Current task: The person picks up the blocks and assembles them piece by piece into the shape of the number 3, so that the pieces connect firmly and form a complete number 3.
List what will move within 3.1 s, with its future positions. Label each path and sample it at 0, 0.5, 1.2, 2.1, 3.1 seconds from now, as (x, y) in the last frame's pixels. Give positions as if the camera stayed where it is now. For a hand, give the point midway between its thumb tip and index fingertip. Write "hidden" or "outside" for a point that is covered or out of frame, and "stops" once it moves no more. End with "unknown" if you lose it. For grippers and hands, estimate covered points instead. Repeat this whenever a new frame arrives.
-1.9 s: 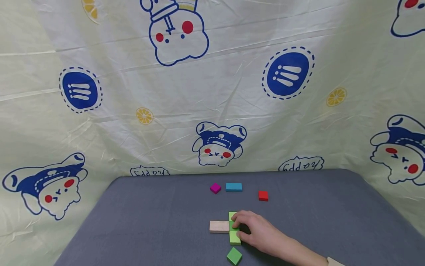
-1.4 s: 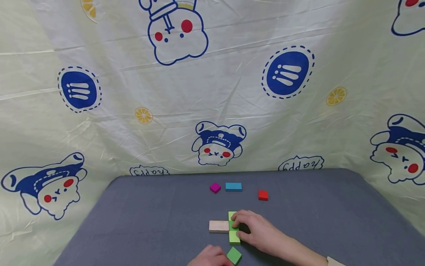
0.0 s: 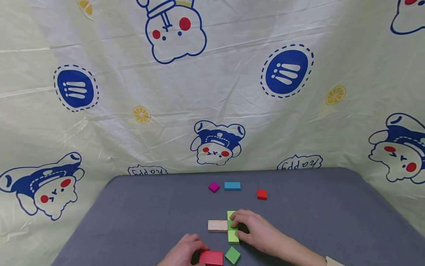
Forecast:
left hand: (217, 257) (233, 254) (236, 256) (238, 255) (229, 250)

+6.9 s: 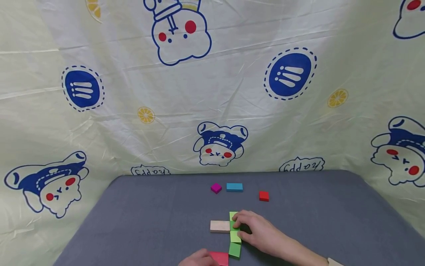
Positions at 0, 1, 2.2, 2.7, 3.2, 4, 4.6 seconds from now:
left hand: outside (204, 253) (211, 250) (211, 250) (211, 245) (218, 224) (223, 223)

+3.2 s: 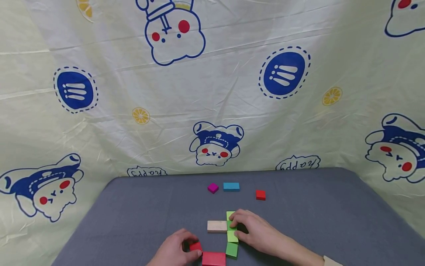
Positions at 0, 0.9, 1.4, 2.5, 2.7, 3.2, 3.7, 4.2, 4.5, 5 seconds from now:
left hand: (208, 245) (215, 223) (220, 223) stops
right hand: (239, 231) (238, 231) (239, 230) (238, 223) (240, 218) (253, 211) (263, 201) (268, 194) stops

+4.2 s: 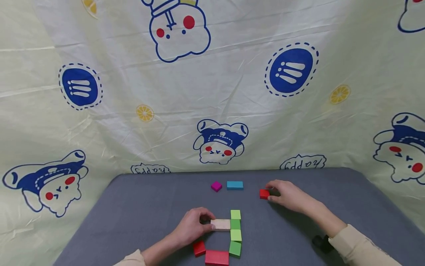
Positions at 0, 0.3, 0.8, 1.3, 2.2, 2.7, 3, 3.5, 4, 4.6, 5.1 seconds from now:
small red square block: (264, 194) (264, 193) (265, 194) (256, 198) (238, 201) (234, 204) stops
right hand: (273, 193) (272, 194) (271, 195) (263, 197) (246, 200) (241, 203) stops

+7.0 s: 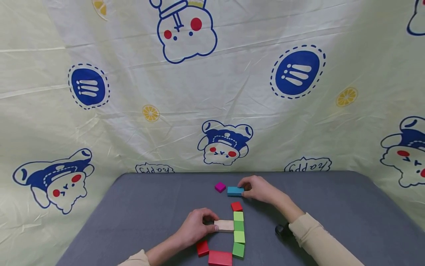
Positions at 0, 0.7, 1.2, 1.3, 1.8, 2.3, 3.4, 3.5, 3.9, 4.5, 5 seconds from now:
long blue block: (235, 191) (225, 197) stops
right hand: (247, 190) (237, 195) (236, 195) (236, 195) (235, 196) (235, 197) (238, 200) (239, 203) (241, 217) (244, 228) (245, 229)

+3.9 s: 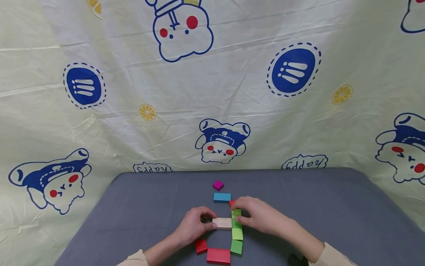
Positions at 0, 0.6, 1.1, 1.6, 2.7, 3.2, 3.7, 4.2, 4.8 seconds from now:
small magenta block: (218, 185) (218, 185) (218, 185) (218, 185) (219, 184) (219, 185) (215, 184) (207, 187) (205, 198)
left hand: (225, 220) (225, 220) (225, 220) (218, 204) (226, 183) (227, 185) (223, 183) (216, 186) (214, 197)
right hand: (239, 214) (242, 226) stops

